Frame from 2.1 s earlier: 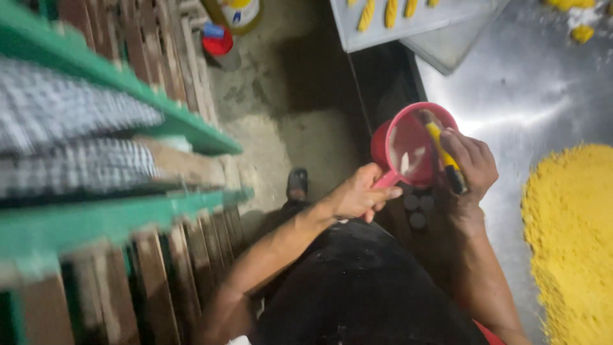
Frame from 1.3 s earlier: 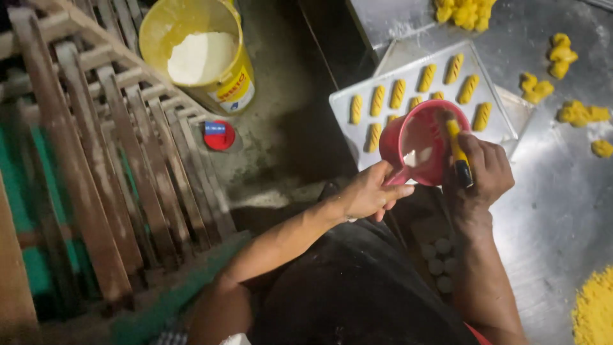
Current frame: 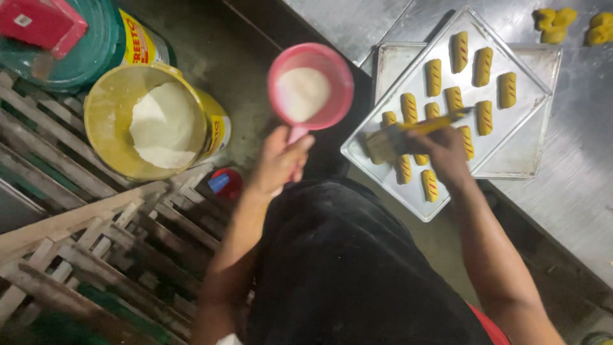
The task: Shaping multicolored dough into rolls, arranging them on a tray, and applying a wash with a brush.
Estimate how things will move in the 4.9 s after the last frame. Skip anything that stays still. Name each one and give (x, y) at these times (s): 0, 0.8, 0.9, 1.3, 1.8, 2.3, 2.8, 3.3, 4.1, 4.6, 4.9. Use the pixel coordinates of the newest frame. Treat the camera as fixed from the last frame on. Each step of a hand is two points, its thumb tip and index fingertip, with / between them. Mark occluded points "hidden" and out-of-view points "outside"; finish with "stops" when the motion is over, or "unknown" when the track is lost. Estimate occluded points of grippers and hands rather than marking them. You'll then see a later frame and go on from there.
pink plastic dipper: (309, 88) (250, 117) (254, 114) (263, 120) (285, 40) outside outside outside outside outside outside
yellow-handled pastry brush: (414, 132) (407, 201) (440, 185) (490, 145) (535, 75) (553, 126) (537, 101) (559, 126) (437, 89) (412, 97) (481, 163)
left hand: (311, 141)/(306, 142) (263, 157)/(264, 163) (266, 156)/(266, 163) (275, 161)/(275, 165) (285, 94)/(281, 99) outside outside outside outside outside outside
right hand: (413, 132)/(412, 128) (427, 204)/(413, 187) (445, 197)/(430, 177) (480, 143)/(471, 136) (539, 65)/(536, 74) (552, 116)/(563, 118) (535, 76)/(539, 82) (552, 112)/(557, 115) (435, 99)/(447, 92) (412, 110)/(427, 100) (464, 158)/(465, 157)

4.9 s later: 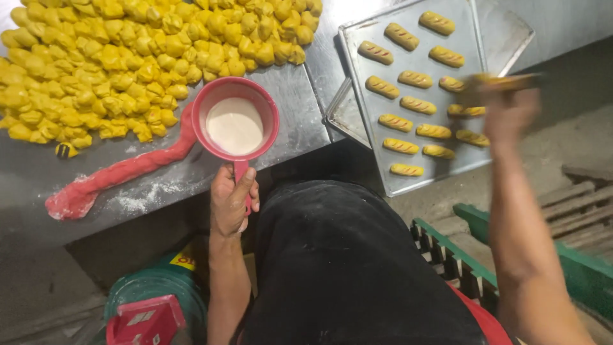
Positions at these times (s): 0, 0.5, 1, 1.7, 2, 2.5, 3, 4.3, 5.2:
pink plastic dipper: (236, 119) (238, 113) (244, 108) (247, 105) (251, 104) (264, 118) (282, 115) outside outside
yellow-handled pastry brush: (493, 86) (492, 116) (472, 151) (438, 168) (442, 145) (584, 93) (275, 157) outside hidden
left hand: (251, 169)/(248, 169) (254, 164)/(251, 164) (261, 159)/(256, 160) (263, 160)/(258, 161) (268, 162)/(263, 160) (280, 179)/(275, 173) (290, 191)/(286, 189) outside (344, 151)/(345, 157)
right hand: (476, 97)/(476, 95) (485, 125)/(481, 119) (473, 165)/(479, 163) (446, 168)/(443, 165) (434, 158)/(440, 147) (606, 98)/(601, 93) (309, 159)/(291, 143) (355, 186)/(361, 179) (478, 170)/(473, 150)

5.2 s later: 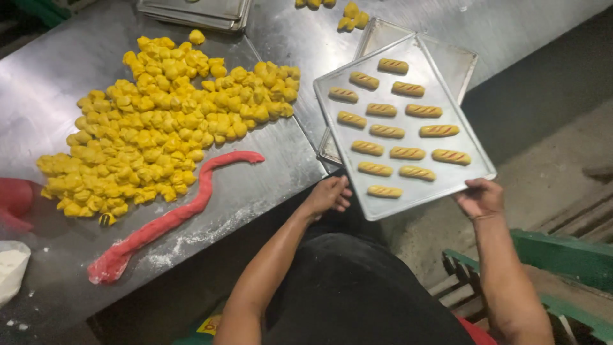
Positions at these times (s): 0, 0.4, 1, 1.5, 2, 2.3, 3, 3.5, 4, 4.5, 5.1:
metal tray of scored yellow rolls: (400, 127) (389, 139) outside outside outside hidden hidden hidden hidden hidden hidden
left hand: (343, 181)/(346, 187) (315, 154)/(336, 155) (341, 134)/(352, 152) (381, 149)/(385, 161) (375, 160)/(377, 164) (367, 166)/(367, 168) (286, 156)/(259, 137) (222, 177)/(225, 175) (272, 164)/(275, 171) (387, 192)/(376, 203) (458, 188)/(461, 200)
right hand: (472, 178)/(463, 162) (422, 228)/(419, 207) outside outside outside (536, 293)/(525, 289) (272, 176)/(263, 166) (234, 141)/(237, 150) (304, 174)/(302, 171) (369, 204)/(375, 204) (480, 229)/(478, 204)

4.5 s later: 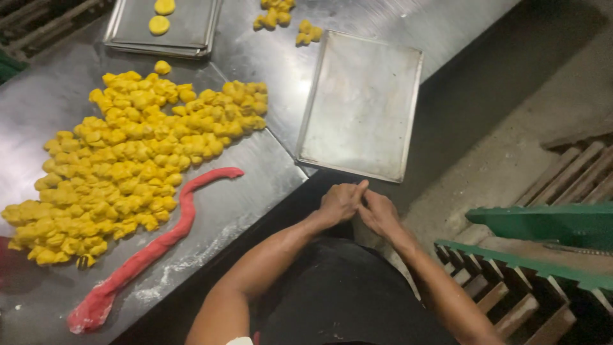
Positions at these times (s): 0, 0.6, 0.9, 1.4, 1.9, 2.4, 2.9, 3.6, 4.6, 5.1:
small yellow dough piece: hidden hidden hidden hidden hidden hidden hidden hidden (148, 130) (164, 257)
left hand: (368, 185)/(361, 199) (432, 171)/(438, 182) (527, 210)/(521, 178) (481, 192)/(468, 177) (493, 196)/(471, 177) (497, 184)/(466, 175) (476, 173)/(466, 186) (316, 200)/(315, 184) (146, 136)/(143, 133) (162, 260)/(155, 254)
right hand: (354, 200)/(359, 199) (458, 202)/(452, 180) (483, 209)/(473, 188) (510, 192)/(476, 169) (510, 199)/(475, 178) (519, 206)/(471, 178) (505, 204)/(470, 178) (478, 169)/(469, 166) (258, 187)/(254, 177) (226, 168)/(229, 164)

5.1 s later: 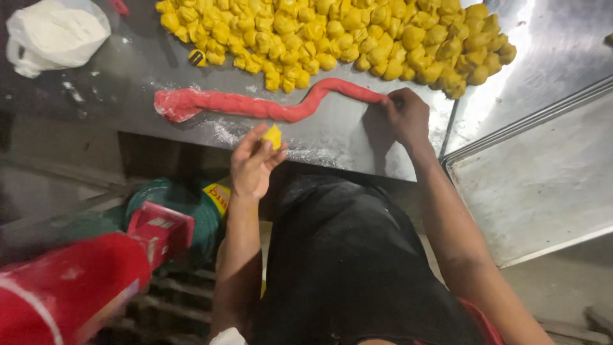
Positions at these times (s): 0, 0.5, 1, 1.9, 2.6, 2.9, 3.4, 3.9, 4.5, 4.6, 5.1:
small yellow dough piece: (272, 138) (278, 117) (305, 125) (325, 122) (361, 133) (399, 139) (402, 139) (398, 133) (398, 137) (398, 139) (402, 143)
small pinch of red dough: hidden hidden hidden (326, 123) (362, 134) (400, 140) (404, 139) (399, 134) (396, 138) (396, 142) (401, 145)
left hand: (270, 141)/(267, 126) (275, 120)/(277, 109) (304, 125)/(306, 116) (323, 129)/(327, 115) (353, 134)/(361, 123) (397, 142)/(401, 132) (400, 140)/(391, 137) (399, 139)/(391, 134) (397, 136)/(394, 130) (396, 138)/(397, 131) (400, 143)/(404, 133)
right hand: (384, 101)/(390, 98) (368, 108)/(372, 101) (402, 130)/(406, 128) (385, 117)/(387, 106) (388, 147)/(398, 121) (397, 143)/(404, 139) (407, 148)/(411, 143) (402, 144)/(408, 139) (399, 144)/(406, 130) (393, 152)/(404, 131) (400, 155)/(409, 132)

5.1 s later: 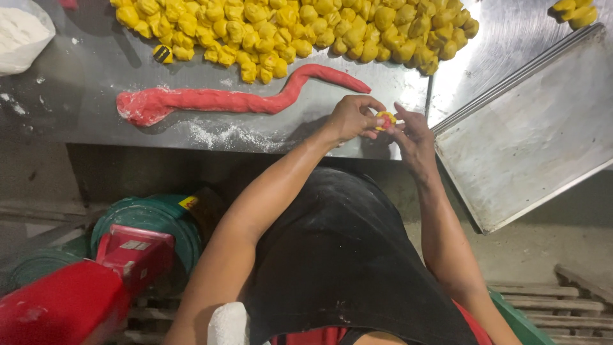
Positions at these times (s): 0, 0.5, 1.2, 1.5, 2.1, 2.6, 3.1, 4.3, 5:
small yellow dough piece: (385, 121) (384, 124) (368, 116) (369, 112) (368, 110) hidden hidden (372, 124) hidden
left hand: (383, 120)/(385, 111) (386, 120)/(387, 113) (363, 111)/(370, 91) (294, 126)/(291, 111) (269, 143)/(266, 132) (307, 167)/(308, 159) (305, 152)/(306, 148) (361, 119)/(367, 109) (354, 123)/(363, 113)
right hand: (386, 130)/(392, 107) (385, 135)/(390, 111) (381, 122)/(373, 106) (371, 113)/(372, 108) (379, 75)/(397, 61) (347, 86)/(371, 57) (349, 93)/(367, 67) (379, 129)/(375, 115) (371, 136)/(368, 116)

